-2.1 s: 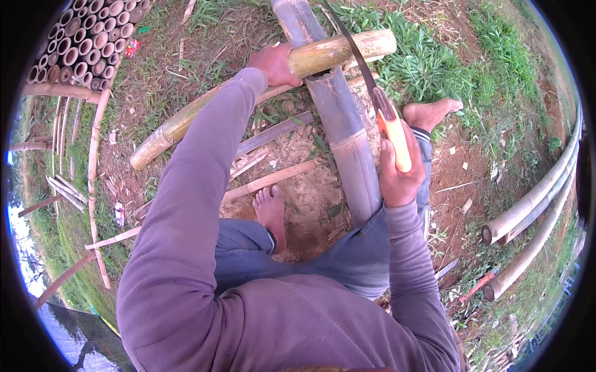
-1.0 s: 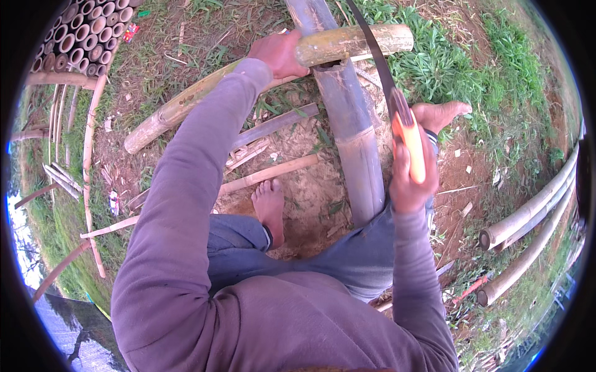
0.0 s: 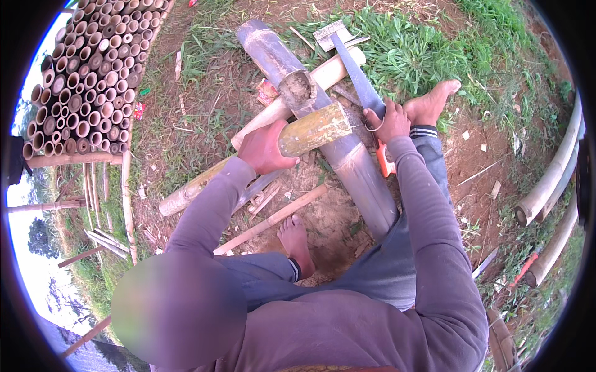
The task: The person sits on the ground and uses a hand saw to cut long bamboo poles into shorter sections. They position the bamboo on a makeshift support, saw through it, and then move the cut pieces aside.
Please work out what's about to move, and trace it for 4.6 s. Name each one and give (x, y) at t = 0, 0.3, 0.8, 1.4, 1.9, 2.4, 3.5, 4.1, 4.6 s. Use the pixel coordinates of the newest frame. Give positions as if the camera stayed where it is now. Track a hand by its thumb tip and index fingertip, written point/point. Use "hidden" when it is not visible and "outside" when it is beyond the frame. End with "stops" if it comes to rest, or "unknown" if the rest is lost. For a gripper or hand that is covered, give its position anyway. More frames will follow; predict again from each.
hand saw with orange handle: (367, 95) (383, 90) (398, 141) stops
yellow-green bamboo section: (251, 156) (256, 157) (260, 152) (267, 151) (268, 150) (267, 152) (266, 152) (271, 148) (239, 130)
bunch of split bamboo scraps: (333, 35) (333, 35) (333, 35) (338, 36) (343, 41) (346, 43) (334, 43) (348, 42) (510, 196)
left hand: (295, 161)/(286, 128) (295, 163)/(285, 128) (294, 163)/(287, 127) (294, 167)/(289, 131) (296, 166)/(291, 129) (297, 166)/(291, 129) (298, 168)/(293, 132) (296, 166)/(291, 132) (257, 156)/(251, 115)
right hand: (367, 112)/(388, 99) (388, 98)/(406, 90) (356, 105)/(351, 91) (358, 42)/(350, 32) (358, 57)/(349, 38) (354, 50)/(360, 39) (348, 43)/(332, 35) (356, 46)/(367, 44) (515, 205)/(511, 196)

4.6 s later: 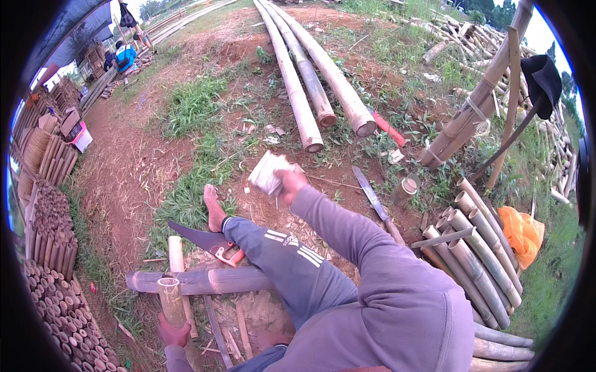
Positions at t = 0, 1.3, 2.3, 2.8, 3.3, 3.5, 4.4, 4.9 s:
yellow-green bamboo section: (177, 324) (170, 267) (496, 263) (485, 257) hidden hidden hidden hidden
right hand: (282, 168)/(283, 167) (235, 355)/(183, 289) (498, 274)/(506, 253) (500, 216)/(507, 208) (302, 284)/(290, 265) (290, 292)/(279, 276) (300, 265)/(295, 246) (293, 247)/(295, 235)

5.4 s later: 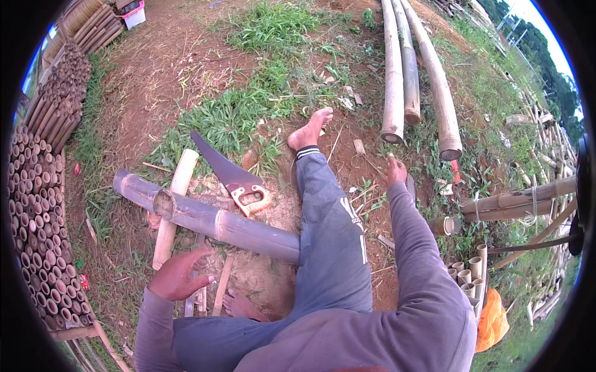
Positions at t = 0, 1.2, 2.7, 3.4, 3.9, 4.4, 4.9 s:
long pale bamboo pole: (394, 65) (332, 40) (210, 190) (240, 154) (184, 189) (209, 213) (177, 295)
left hand: (212, 282)/(207, 254) (204, 223)/(197, 207) (149, 357)/(134, 339) (215, 284)/(199, 259) (177, 354)/(158, 328) (167, 366)/(172, 365) (163, 343)/(165, 330)
right hand: (386, 153)/(385, 158) (302, 118)/(293, 120) (168, 285)/(178, 282) (284, 113)/(284, 123) (212, 171)/(210, 178) (176, 313)/(186, 313) (245, 119)/(254, 125)

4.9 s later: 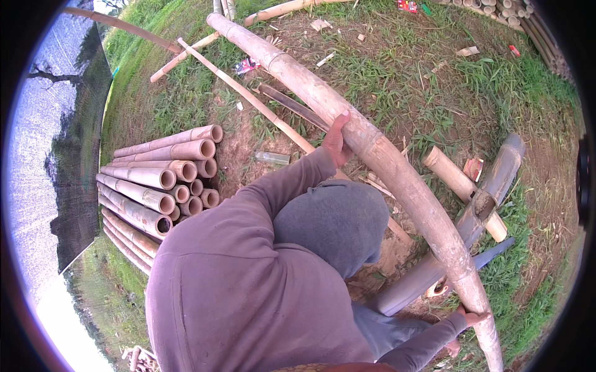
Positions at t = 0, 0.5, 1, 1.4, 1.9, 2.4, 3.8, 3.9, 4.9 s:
hand saw with orange handle: (479, 261) (479, 261) (479, 261) (479, 261) (479, 261) (479, 261) (479, 261) (479, 261) (437, 315)
long pale bamboo pole: (414, 195) (462, 213) (487, 195) (487, 203) stops
long thin pale bamboo strip: (284, 127) (284, 127) (284, 127) (284, 127) (314, 128) (350, 82) (377, 71) (381, 72) (389, 76)
left hand: (347, 109)/(358, 114) (292, 35)/(305, 38) (419, 114)/(426, 79) (421, 183)/(437, 163) (352, 172)/(359, 166) (398, 151)/(408, 148) (412, 108)/(423, 97) (411, 108)/(422, 98) (409, 101)/(420, 94)
right hand: (492, 311)/(483, 303) (498, 269)/(491, 253) (442, 253)/(459, 256) (408, 278)/(427, 281) (398, 231)/(422, 221) (449, 229)/(464, 218) (465, 174)/(479, 169) (467, 177)/(481, 172) (411, 322)/(410, 328)

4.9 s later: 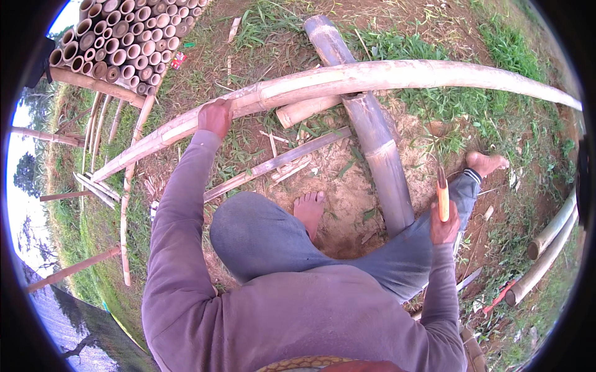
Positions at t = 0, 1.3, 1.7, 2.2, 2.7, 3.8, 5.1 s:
hand saw with orange handle: (441, 175) (353, 89) (355, 108) (400, 136) (441, 161) (438, 150) (440, 167)
long pale bamboo pole: (354, 77) (354, 77) (354, 77) (354, 77) (354, 77) (333, 81) (344, 82)
long thin pale bamboo strip: (219, 112) (216, 114) (217, 118) (214, 154) (219, 170) stops
left hand: (230, 113)/(230, 101) (232, 109)/(230, 99) (234, 110)/(232, 98) (233, 150)/(232, 138) (252, 145)/(244, 135) (205, 112)/(220, 103) (290, 108)/(287, 79)
right hand: (432, 205)/(440, 208) (357, 138)/(359, 135) (359, 158)/(362, 152) (397, 185)/(400, 186) (416, 187)/(433, 184) (364, 132)/(392, 106) (424, 189)/(440, 186)

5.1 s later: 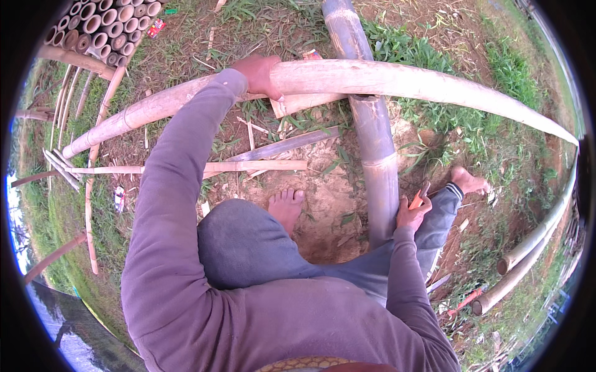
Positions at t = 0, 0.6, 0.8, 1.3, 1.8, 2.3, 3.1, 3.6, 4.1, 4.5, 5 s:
hand saw with orange handle: (427, 181) (447, 180) (439, 156) (378, 124) (382, 154) (370, 139) (352, 128) (348, 95) (346, 94) (349, 147) (349, 110)
left hand: (278, 97)/(278, 63) (279, 97)/(275, 62) (281, 99)/(278, 65) (278, 99)/(274, 62) (341, 114)/(340, 73) (276, 91)/(272, 53) (273, 97)/(269, 63) (273, 98)/(271, 63) (276, 96)/(272, 65) (273, 99)/(272, 64) (272, 98)/(270, 63)
right hand: (406, 198)/(422, 197) (419, 207)/(437, 204) (407, 202)/(432, 193) (351, 186)/(384, 160) (370, 199)/(395, 183) (369, 195)/(392, 176) (353, 185)/(371, 167) (349, 147)/(371, 130) (350, 147)/(371, 129) (350, 205)/(372, 187) (347, 156)/(372, 137)

